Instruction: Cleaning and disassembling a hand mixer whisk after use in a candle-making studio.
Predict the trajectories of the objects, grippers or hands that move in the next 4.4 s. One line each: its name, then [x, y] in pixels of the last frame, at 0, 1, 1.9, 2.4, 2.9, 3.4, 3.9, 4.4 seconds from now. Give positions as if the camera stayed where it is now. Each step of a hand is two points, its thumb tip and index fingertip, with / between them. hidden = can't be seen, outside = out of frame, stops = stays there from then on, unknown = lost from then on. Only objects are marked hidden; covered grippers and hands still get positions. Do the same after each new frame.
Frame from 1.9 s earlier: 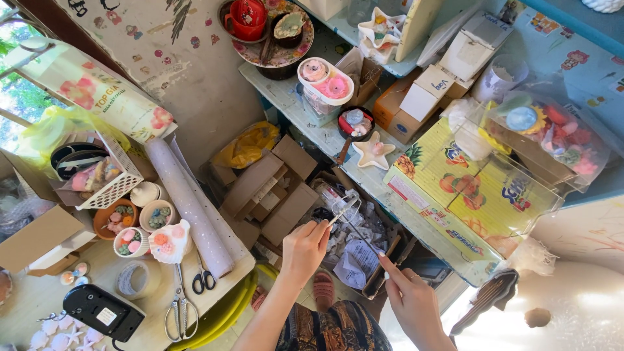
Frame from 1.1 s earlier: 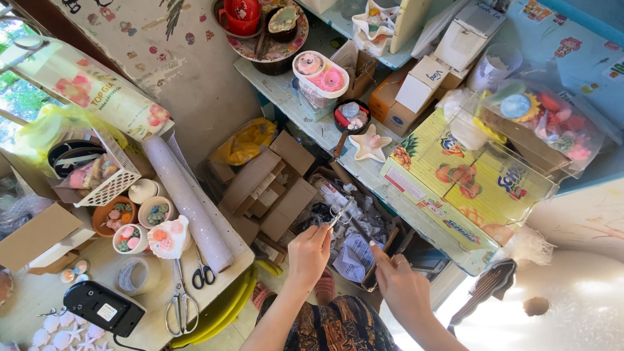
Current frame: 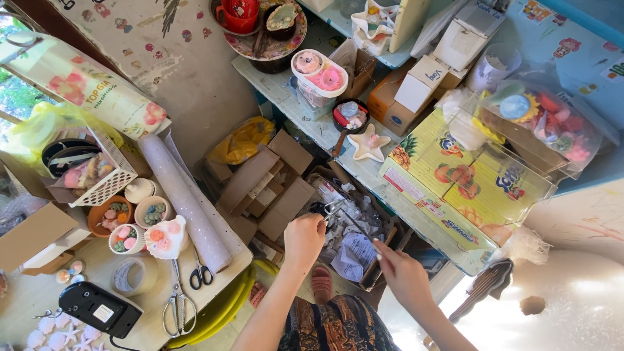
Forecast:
metal mixer beater: [333, 212] [337, 214] [337, 212] [341, 212] [342, 207] [350, 209] [351, 215] [345, 215]
small knife with wooden handle: [366, 235] [368, 239] [370, 238] [371, 240] [392, 236] [376, 245] [372, 245] [365, 240]
left hand: [324, 223]/[320, 224] [330, 223]/[327, 220] [330, 223]/[328, 221] [330, 224]/[328, 220] [331, 221]/[328, 218] [339, 227]/[338, 222] [336, 236]/[336, 230] [333, 235]/[333, 229]
right hand: [382, 258]/[377, 241] [385, 276]/[380, 250] [384, 273]/[380, 248] [385, 274]/[384, 251] [405, 270]/[403, 246] [393, 273]/[387, 250] [388, 272]/[379, 250] [378, 268]/[371, 247]

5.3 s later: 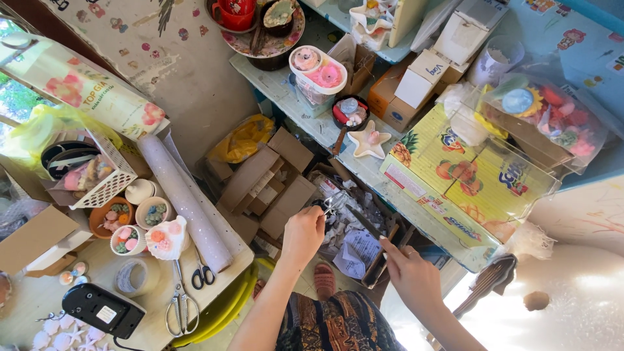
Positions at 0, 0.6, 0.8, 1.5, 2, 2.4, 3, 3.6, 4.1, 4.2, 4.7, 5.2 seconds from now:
metal mixer beater: [330, 207] [333, 205] [333, 206] [339, 211] [339, 211] [337, 212] [334, 199] [340, 197] [336, 193] [334, 193] [332, 193] [335, 199]
small knife with wooden handle: [373, 230] [386, 234] [380, 234] [372, 233] [370, 237] [383, 229] [406, 223] [388, 221] [399, 222] [391, 224] [388, 232] [380, 221]
left hand: [322, 217]/[319, 218] [320, 219]/[318, 216] [322, 220]/[318, 217] [325, 228]/[325, 224] [328, 227]/[326, 226] [324, 226]/[321, 226] [318, 203]/[314, 202] [324, 209]/[320, 208] [321, 208]/[315, 209] [317, 207]/[314, 205] [316, 205]/[316, 208] [322, 211]/[317, 216]
right hand: [389, 260]/[384, 240] [399, 264]/[394, 240] [394, 265]/[389, 241] [384, 263]/[377, 240] [382, 266]/[377, 243] [392, 259]/[385, 239] [423, 246]/[418, 225] [399, 252]/[402, 230] [409, 249]/[407, 234] [407, 253]/[407, 235] [401, 261]/[401, 238] [392, 246]/[390, 225]

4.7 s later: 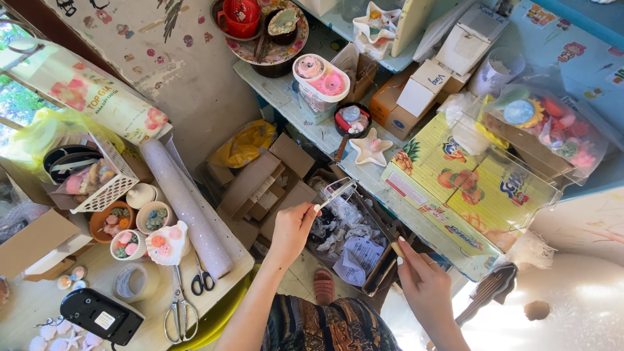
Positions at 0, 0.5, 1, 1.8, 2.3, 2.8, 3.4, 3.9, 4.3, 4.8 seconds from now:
metal mixer beater: [332, 196] [335, 202] [337, 202] [343, 202] [338, 199] [344, 200] [347, 208] [344, 210] [344, 209] [339, 202]
small knife with wooden handle: [388, 235] [380, 223] [373, 226] [377, 231] [396, 236] [386, 230] [388, 233] [391, 230] [376, 247] [403, 241]
left hand: [316, 208]/[316, 211] [322, 214]/[317, 219] [327, 213]/[321, 218] [331, 216]/[328, 214] [325, 214]/[321, 213] [333, 218]/[329, 214] [335, 224]/[333, 221] [331, 224]/[330, 222] [330, 221]/[329, 219] [327, 220]/[322, 217]
right hand: [402, 264]/[402, 241] [392, 248]/[390, 227] [386, 250]/[384, 231] [387, 261]/[385, 239] [407, 265]/[407, 244] [396, 261]/[393, 237] [396, 263]/[394, 241] [398, 262]/[395, 240] [389, 272]/[386, 250] [419, 270]/[419, 249]

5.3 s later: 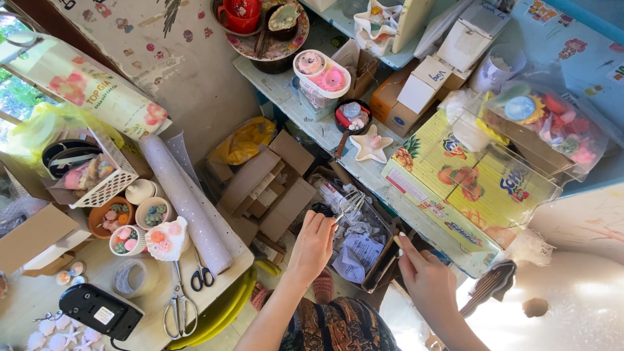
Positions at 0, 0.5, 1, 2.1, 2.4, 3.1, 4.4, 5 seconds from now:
small knife with wooden handle: [390, 230] [383, 241] [405, 238] [393, 236] [386, 242] [394, 233] [368, 239] [370, 245]
left hand: [337, 227]/[335, 223] [333, 226]/[331, 223] [331, 222]/[328, 211] [339, 230]/[336, 223] [337, 227]/[335, 222] [336, 225]/[335, 220] [338, 236]/[337, 234] [330, 233]/[332, 224]
right hand: [400, 261]/[399, 239] [394, 267]/[392, 243] [418, 267]/[417, 246] [401, 269]/[399, 245] [396, 275]/[395, 250] [409, 262]/[406, 239] [386, 265]/[382, 242] [390, 267]/[384, 251]

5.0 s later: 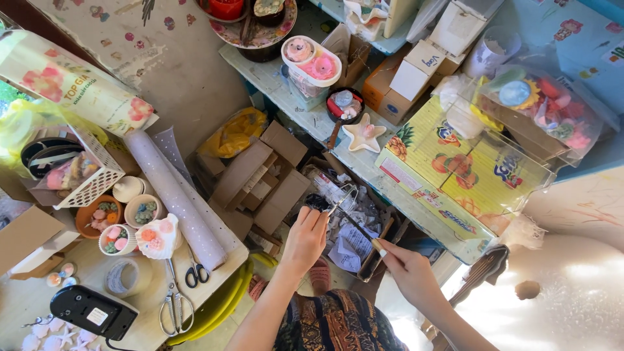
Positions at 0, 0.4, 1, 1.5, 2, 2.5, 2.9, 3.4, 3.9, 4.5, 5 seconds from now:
metal mixer beater: [340, 201] [338, 195] [340, 196] [337, 199] [336, 200] [336, 202] [331, 192] [342, 197] stops
small knife with wooden handle: [367, 235] [386, 231] [368, 227] [360, 233] [360, 228] [361, 226] [382, 225] [368, 223] [372, 227] stops
left hand: [326, 224]/[328, 215] [325, 213]/[324, 209] [326, 215]/[327, 208] [323, 215]/[324, 212] [324, 217]/[325, 213] [324, 219]/[325, 214] [315, 209]/[316, 206] [328, 216]/[329, 210] stops
right hand: [387, 257]/[381, 240] [397, 258]/[396, 236] [383, 257]/[378, 234] [375, 258]/[370, 238] [375, 255]/[374, 234] [372, 255]/[370, 234] [397, 250]/[395, 229] [381, 247]/[376, 227] [390, 255]/[383, 230] stops

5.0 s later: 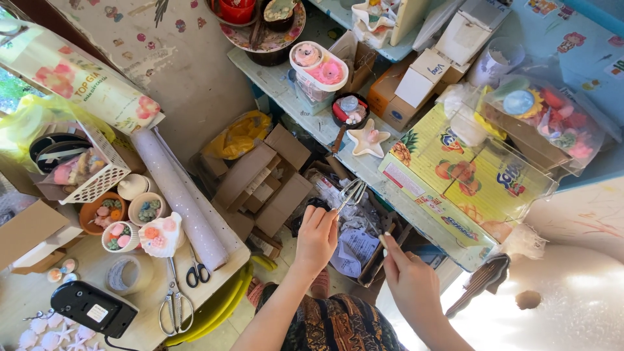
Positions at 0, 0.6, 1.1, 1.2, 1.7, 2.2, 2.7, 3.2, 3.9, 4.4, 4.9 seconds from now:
metal mixer beater: [348, 199] [356, 199] [339, 195] [340, 193] [341, 191] [339, 191] [341, 191] [342, 194] [344, 188] [343, 189] [340, 183]
small knife with wooden handle: [376, 231] [392, 237] [392, 222] [389, 226] [387, 220] [395, 218] [388, 218] [373, 232] [384, 220] [382, 220] [401, 228]
left hand: [335, 219]/[336, 212] [337, 216]/[334, 212] [326, 212]/[323, 211] [325, 211]/[321, 209] [328, 208]/[324, 207] [325, 204]/[321, 207] [326, 204]/[326, 209] [325, 208]/[323, 212] [327, 201]/[325, 217] [328, 207]/[322, 214] [323, 197]/[328, 209]
right hand: [388, 258]/[389, 235] [422, 259]/[410, 243] [407, 249]/[403, 226] [407, 253]/[404, 231] [396, 252]/[395, 232] [407, 246]/[408, 227] [403, 242]/[401, 222] [393, 254]/[388, 234] [398, 253]/[396, 227] [391, 253]/[388, 227] [418, 256]/[416, 230]

